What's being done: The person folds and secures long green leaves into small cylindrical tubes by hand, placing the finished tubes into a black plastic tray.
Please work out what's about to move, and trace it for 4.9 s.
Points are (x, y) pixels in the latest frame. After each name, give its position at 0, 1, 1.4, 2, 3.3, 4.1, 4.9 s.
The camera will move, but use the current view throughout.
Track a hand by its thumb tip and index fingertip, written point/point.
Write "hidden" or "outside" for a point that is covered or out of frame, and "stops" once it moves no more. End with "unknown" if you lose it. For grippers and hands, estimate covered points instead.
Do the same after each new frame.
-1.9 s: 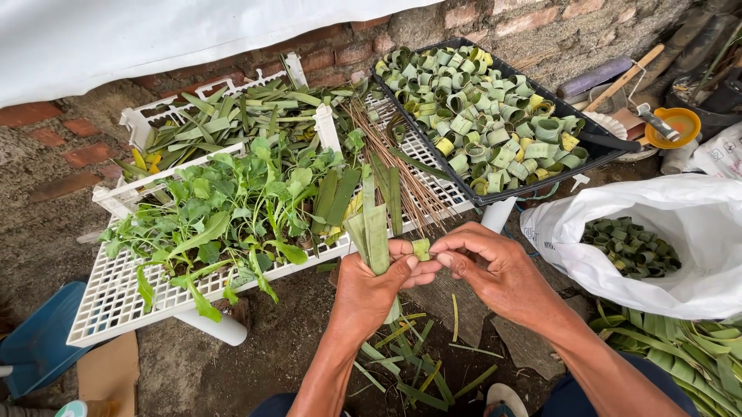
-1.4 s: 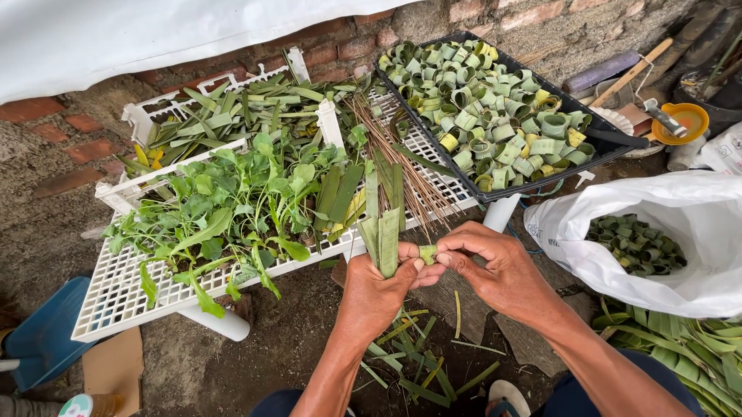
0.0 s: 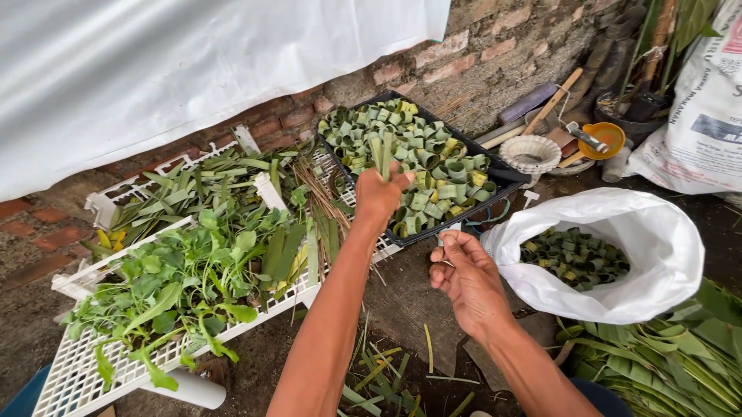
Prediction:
bunch of green leaf strips: (381, 158) (353, 285) (344, 282) (338, 292) (334, 293) (316, 284) (329, 289)
green leaf strip for a tube: hidden (390, 282) (390, 274) (368, 298) (369, 296) (350, 282) (356, 283)
left hand: (408, 177)/(395, 170) (390, 295)/(387, 297) (375, 290)/(381, 284) (355, 302)/(357, 285) (371, 306)/(367, 297) (354, 290)/(348, 279) (355, 298)/(357, 294)
right hand: (447, 238)/(442, 238) (411, 260)/(408, 248) (396, 262)/(395, 253) (370, 297)/(373, 293) (372, 294)/(375, 292) (370, 293)/(365, 283) (368, 295)/(362, 288)

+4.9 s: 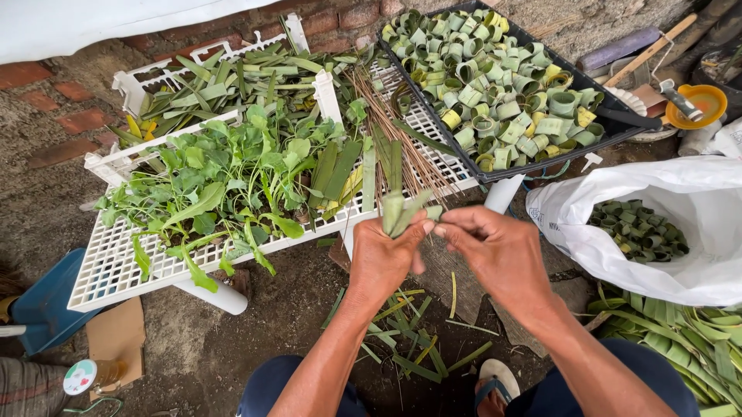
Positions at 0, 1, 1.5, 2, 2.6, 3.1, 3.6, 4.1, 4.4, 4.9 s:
bunch of green leaf strips: (399, 215) (395, 213) (434, 231) (408, 134) (336, 172) (357, 187) (368, 210) (370, 215) (371, 218) (384, 216)
green leaf strip for a tube: (434, 213) (436, 222) (449, 218) (448, 147) hidden hidden hidden hidden hidden hidden
thin brown stick: hidden hidden hidden hidden hidden (419, 212) (398, 269) (406, 285) (406, 278) (413, 248)
left hand: (429, 231)/(431, 227) (431, 234)/(435, 224) (439, 239)/(443, 227) (437, 154)/(432, 151) (362, 171)/(373, 176) (378, 200)/(386, 201) (401, 226)/(400, 227) (404, 235)/(401, 240) (403, 237)/(404, 243) (414, 238)/(410, 238)
right hand: (449, 229)/(441, 221) (450, 230)/(442, 226) (455, 224)/(446, 217) (480, 254)/(469, 257) (470, 257)/(482, 270) (417, 234)/(415, 236) (394, 321)/(394, 330) (403, 358)/(406, 370) (406, 353)/(410, 369) (414, 282)/(416, 301)

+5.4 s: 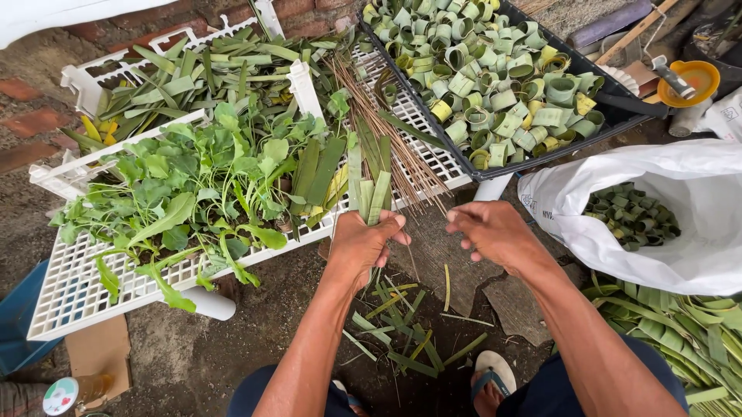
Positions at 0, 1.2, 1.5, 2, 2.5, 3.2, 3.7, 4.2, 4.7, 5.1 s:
bunch of green leaf strips: (374, 203) (370, 193) (373, 189) (345, 180) (331, 187) (338, 209) (391, 240) (388, 215) (391, 242) (395, 254)
thin brown stick: (412, 257) (410, 246) (411, 242) (408, 239) hidden hidden hidden hidden hidden hidden
long thin tan stick: hidden (426, 172) (420, 183) (389, 200) (370, 192) (382, 226) (543, 292) (566, 306) (593, 295) (584, 280)
left hand: (401, 221)/(400, 223) (394, 207)/(396, 212) (399, 203)/(397, 209) (388, 185)/(387, 179) (379, 190)/(376, 194) (382, 216)/(389, 220) (418, 275)/(400, 279) (413, 231)/(406, 253) (410, 251)/(420, 231) (439, 271)/(435, 263)
right hand: (456, 222)/(456, 217) (465, 229)/(460, 221) (467, 244)/(458, 236) (445, 290)/(445, 293) (442, 301)/(438, 309) (401, 354)/(382, 352) (434, 280)/(410, 278) (449, 259)/(434, 247) (463, 239)/(462, 219) (465, 228)/(457, 213)

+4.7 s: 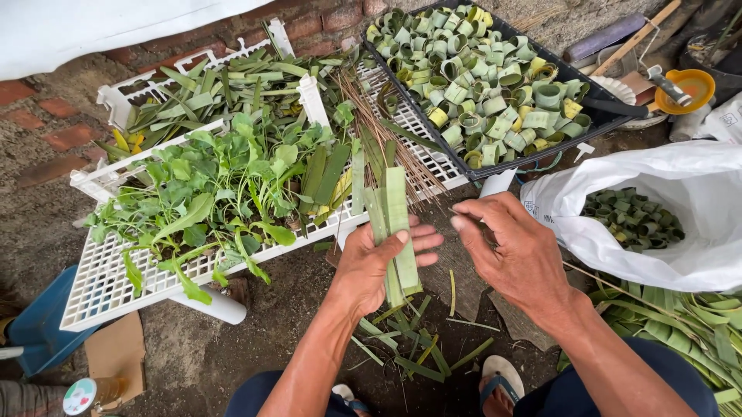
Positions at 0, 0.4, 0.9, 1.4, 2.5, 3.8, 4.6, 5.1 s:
bunch of green leaf strips: (393, 232) (397, 241) (381, 232) (390, 242) (363, 228) (385, 233) (371, 243) (378, 243)
green leaf strip for a tube: hidden (434, 242) (438, 226) (425, 241) (404, 228) (412, 222) (416, 248) (422, 249)
long thin tan stick: (577, 270) (569, 257) hidden hidden hidden (570, 302) (577, 198) (575, 224)
left hand: (411, 239)/(420, 221) (437, 255)/(434, 250) (413, 238)/(419, 231) (412, 245)/(417, 220) (403, 231)/(401, 225) (410, 234)/(415, 239) (415, 256)/(411, 252) (424, 255)/(427, 256)
right hand: (458, 225)/(456, 206) (460, 215)/(451, 200) (449, 223)/(449, 206) (430, 234)/(430, 223) (445, 230)/(425, 206) (423, 240)/(418, 226) (445, 260)/(424, 248) (448, 262)/(429, 245)

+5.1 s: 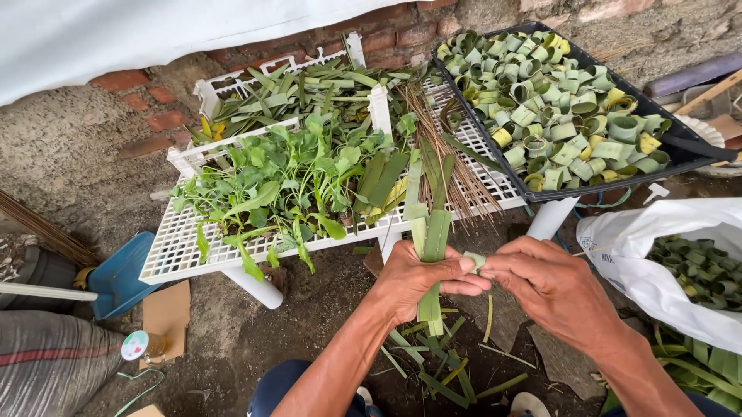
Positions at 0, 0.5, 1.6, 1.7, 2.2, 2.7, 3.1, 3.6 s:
bunch of green leaf strips: (431, 249) (461, 252) (482, 156) (464, 180) (408, 225) (368, 232) (414, 211) (438, 215)
green leaf strip for a tube: (474, 262) (484, 244) hidden hidden hidden hidden hidden hidden
dark green leaf strip: hidden hidden hidden hidden hidden (394, 251) (447, 231) (471, 232)
long thin tan stick: (645, 260) (638, 284) outside outside (594, 319) (605, 321) hidden hidden
left hand: (477, 267)/(478, 269) (482, 262)/(484, 258) (489, 116)/(514, 133) (467, 145)/(489, 149) (420, 220)/(435, 215) (408, 242)/(414, 237) (435, 225)/(458, 243) (462, 222)/(489, 237)
right hand: (499, 278)/(482, 259) (495, 262)/(487, 253) (569, 263)/(555, 242) (553, 272)/(543, 243) (434, 330)/(413, 305) (456, 252)/(457, 224) (475, 219)/(476, 198) (503, 202)/(514, 168)

